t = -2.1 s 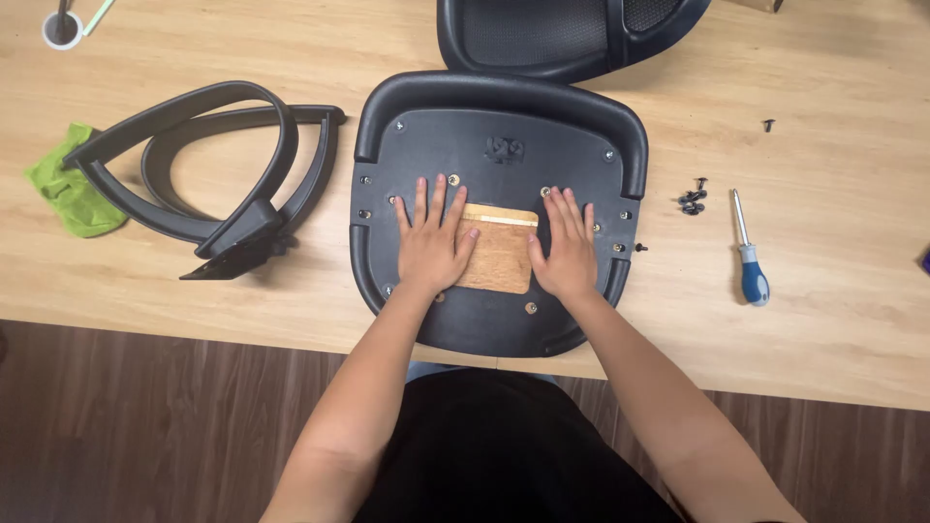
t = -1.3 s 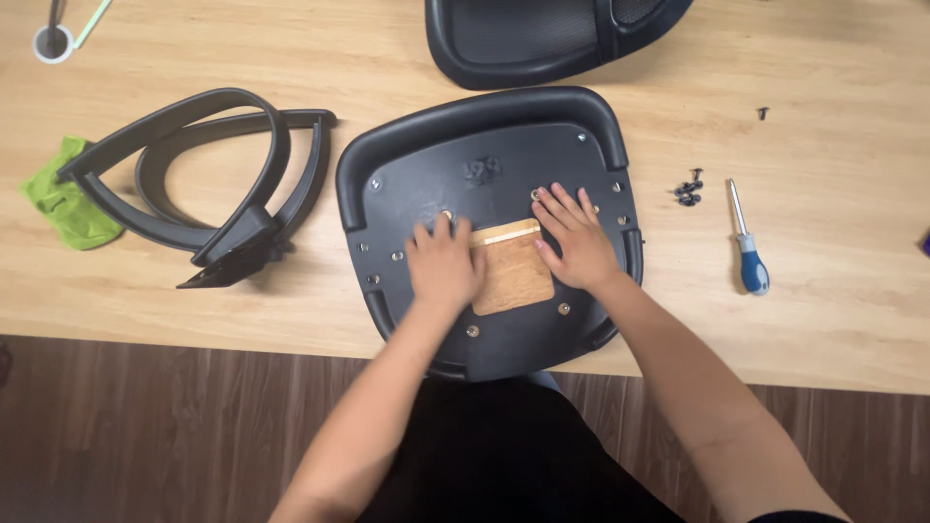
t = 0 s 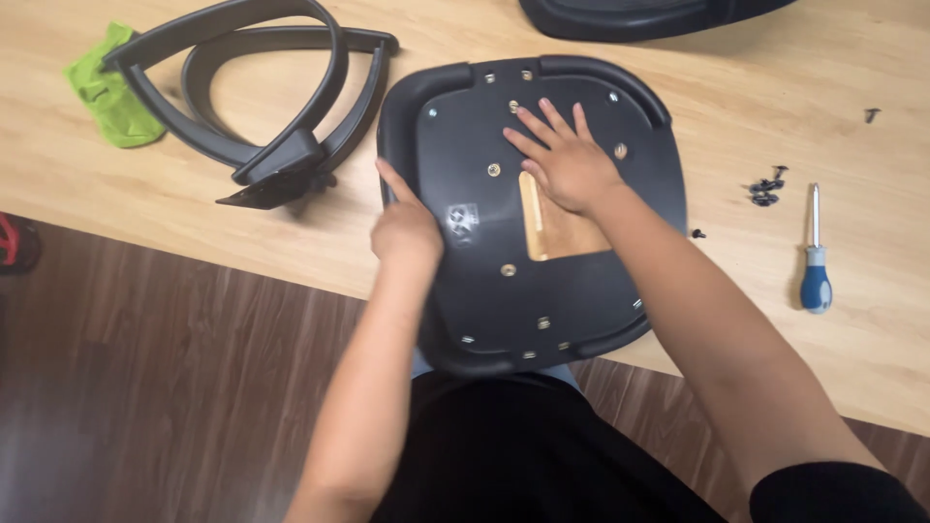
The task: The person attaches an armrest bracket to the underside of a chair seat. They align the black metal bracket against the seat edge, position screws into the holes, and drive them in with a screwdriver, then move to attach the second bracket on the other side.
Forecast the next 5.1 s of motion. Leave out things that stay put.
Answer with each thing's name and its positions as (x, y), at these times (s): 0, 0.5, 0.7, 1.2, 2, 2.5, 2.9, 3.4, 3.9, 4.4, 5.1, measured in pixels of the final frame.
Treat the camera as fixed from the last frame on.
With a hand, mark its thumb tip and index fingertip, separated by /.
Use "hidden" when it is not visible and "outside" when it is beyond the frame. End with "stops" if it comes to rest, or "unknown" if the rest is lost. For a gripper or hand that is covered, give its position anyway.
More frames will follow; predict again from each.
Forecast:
black chair seat with wooden square: (529, 212) (509, 201) (517, 175) (510, 155) (490, 159) (484, 156) (484, 156) (484, 156) (484, 156) (479, 159) (462, 165)
black loop armrest with metal bracket: (235, 94) (235, 94) (235, 94) (205, 110) outside outside (795, 45) (845, 82) (794, 100) (774, 112) (752, 115)
left hand: (416, 218)/(371, 163) (470, 270)/(443, 200) (518, 261)/(460, 200) (311, 168)/(290, 129) (277, 32)/(245, 17) (526, 85)/(504, 66) (699, 158)/(691, 153) (708, 222)/(709, 193) (642, 217)/(631, 171) (531, 206)/(518, 162) (350, 154)/(307, 153)
right hand: (523, 167)/(506, 132) (491, 163)/(496, 115) (485, 147)/(477, 106) (479, 141)/(484, 101) (454, 150)/(457, 112) (612, 25)/(525, 19) (831, 72)/(718, 85) (882, 108)/(787, 108) (797, 102)/(762, 101) (793, 88)/(752, 107) (756, 97)/(733, 109)

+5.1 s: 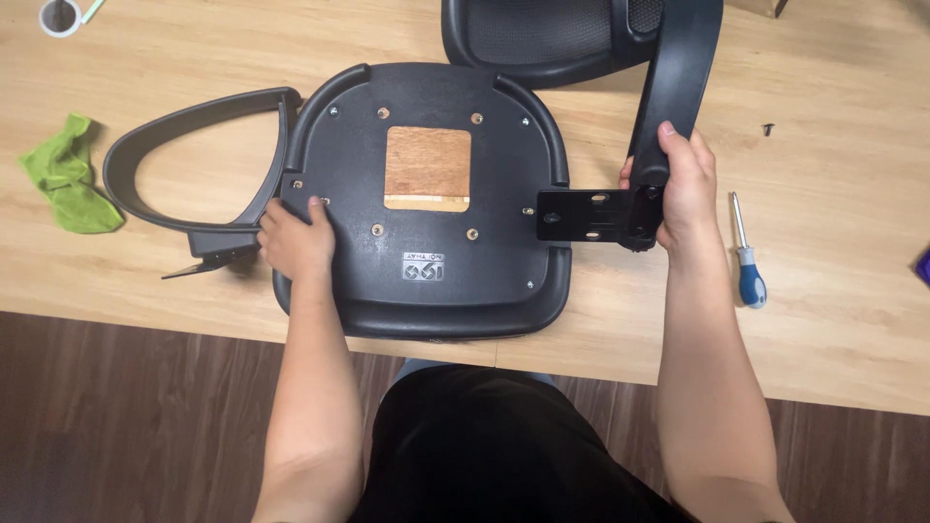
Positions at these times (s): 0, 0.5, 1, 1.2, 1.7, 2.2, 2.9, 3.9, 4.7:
black loop armrest with metal bracket: (657, 142) (637, 135) (656, 143) (649, 156) (633, 178) (635, 192) (626, 196) (617, 198) (681, 182)
left hand: (316, 201)/(275, 203) (312, 198)/(272, 201) (299, 192)/(286, 217) (295, 190)/(290, 220) (300, 189)/(289, 213) (338, 181)/(297, 175) (512, 211)/(470, 160) stops
right hand: (668, 124)/(652, 135) (615, 158)/(647, 102) (695, 113)/(671, 108) (703, 114)/(676, 123) (681, 125)/(652, 135) (684, 131)/(665, 148) (672, 129)/(651, 143) (657, 124)/(627, 134) (799, 172)/(730, 151)

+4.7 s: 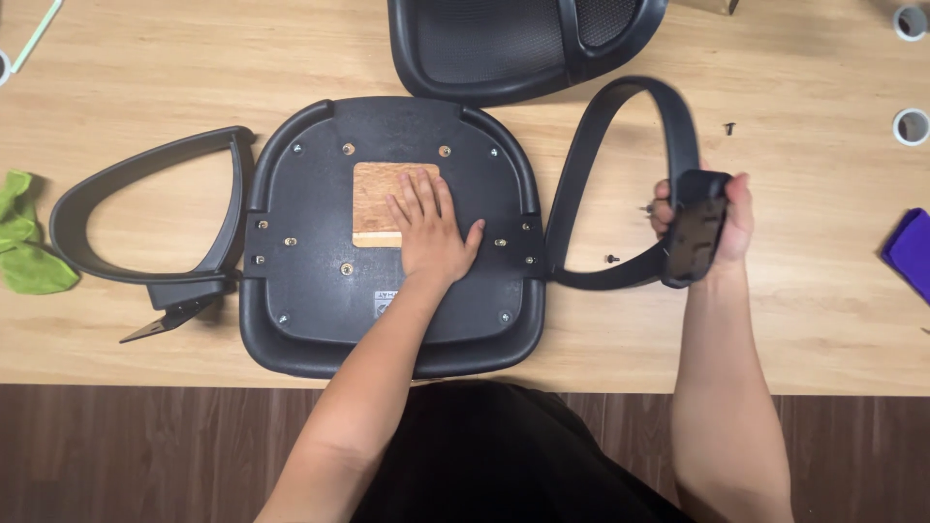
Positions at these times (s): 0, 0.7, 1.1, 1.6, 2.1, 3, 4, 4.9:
black chair seat with wooden square: (392, 235) (392, 235) (392, 235) (392, 235) (392, 235) (432, 221) (491, 199) (466, 222)
black loop armrest with metal bracket: (642, 189) (695, 246) (709, 178) (601, 144) (405, 112) (228, 178) (256, 186) (300, 198)
left hand: (479, 222)/(434, 176) (479, 220)/(434, 174) (479, 214)/(432, 170) (539, 216)/(546, 216) (389, 229)/(370, 175) (258, 235)/(227, 252) (259, 230)/(231, 235) (314, 258)/(315, 223)
right hand: (752, 173)/(686, 156) (812, 293)/(760, 233) (798, 251)/(755, 199) (586, 181)/(610, 107) (453, 250)/(383, 176) (529, 178)/(541, 189) (640, 196)/(624, 215) (429, 212)/(421, 200)

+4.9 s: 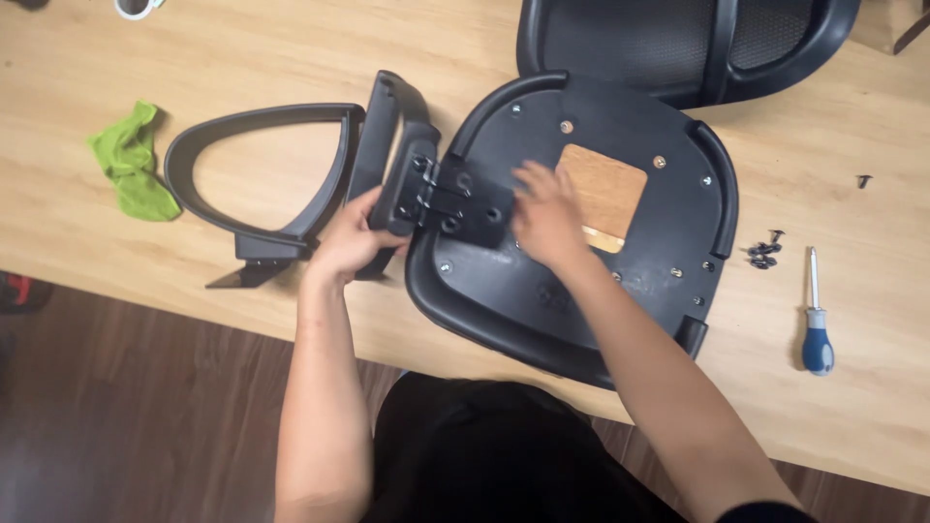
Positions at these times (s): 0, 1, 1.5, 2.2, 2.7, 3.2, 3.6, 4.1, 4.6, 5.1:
black chair seat with wooden square: (575, 230) (575, 230) (575, 230) (594, 248) (590, 246) (580, 235) (568, 234) (569, 239) (555, 235) (555, 235)
black loop armrest with metal bracket: (404, 174) (417, 187) (417, 194) (419, 241) (417, 240) (408, 230) (394, 232) (395, 246) (395, 251) (394, 254)
left hand: (406, 237)/(412, 201) (414, 151)/(460, 181) (452, 203)/(450, 178) (445, 238)/(447, 214) (441, 235)/(441, 210) (439, 230)/(432, 196) (441, 232)/(425, 202) (432, 238)/(419, 213) (427, 245)/(416, 220) (416, 242)/(409, 218)
right hand: (522, 209)/(515, 196) (499, 204)/(504, 209) (518, 201)/(526, 164) (501, 256)/(507, 220) (550, 222)/(549, 193) (504, 262)/(509, 212) (487, 267)/(492, 207) (483, 272)/(486, 215) (571, 215)/(591, 170) (769, 235)/(772, 229)

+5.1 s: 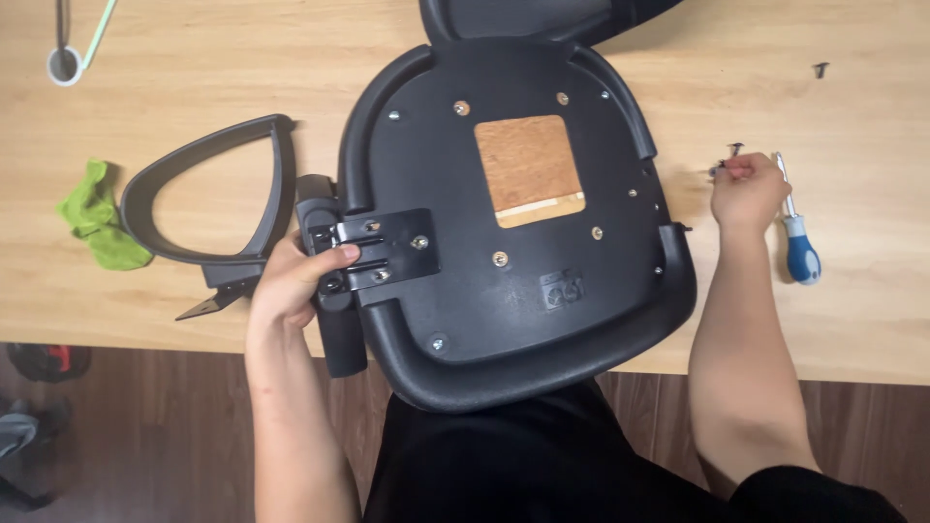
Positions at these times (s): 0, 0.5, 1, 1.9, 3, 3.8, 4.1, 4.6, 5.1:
black loop armrest with metal bracket: (334, 267) (330, 262) (318, 267) (310, 270) (312, 272) (311, 274) (313, 272) (311, 269) (323, 270)
small black screw: (729, 170) (731, 176) (375, 221) (373, 218) (368, 221) hidden hidden hidden hidden
right hand: (727, 167)/(729, 160) (714, 172)/(720, 167) (371, 222)/(362, 208) (365, 224)/(352, 215) (362, 230)/(348, 222) (342, 232)/(360, 214) (342, 228)/(374, 214) (348, 226)/(359, 206) (343, 219)/(371, 205)

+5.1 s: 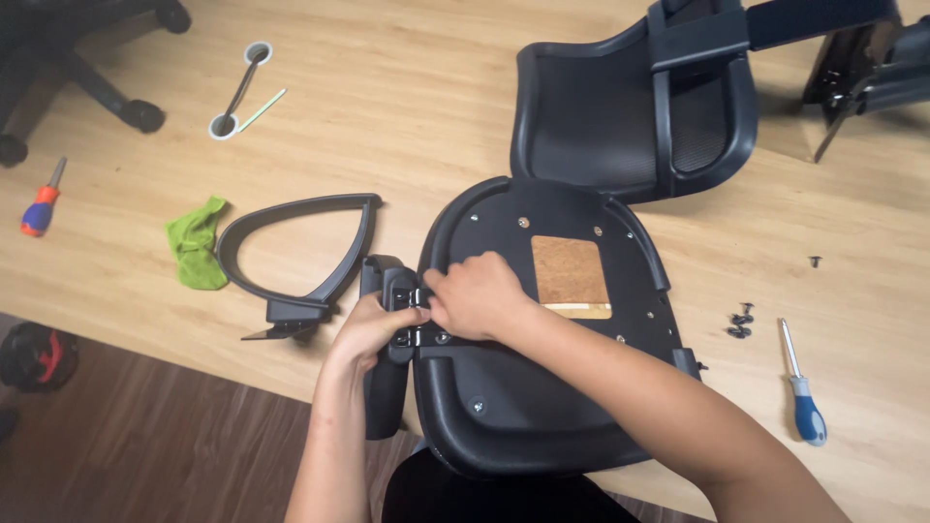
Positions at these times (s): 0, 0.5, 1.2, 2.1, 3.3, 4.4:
black loop armrest with metal bracket: (395, 334) (398, 328) (396, 319) (392, 315) stops
small black screw: (703, 366) (703, 366) (703, 366) (703, 366) (712, 363) (429, 328)
left hand: (426, 312)/(424, 303) (430, 310)/(427, 295) (433, 307)/(426, 293) (427, 304)/(422, 290) (392, 317)/(386, 302) (420, 310)/(415, 296)
right hand: (430, 295)/(452, 290) (434, 289)/(453, 283) (440, 281)/(467, 287) (431, 284)/(455, 279) (703, 367)/(715, 359) (445, 347)/(429, 336)

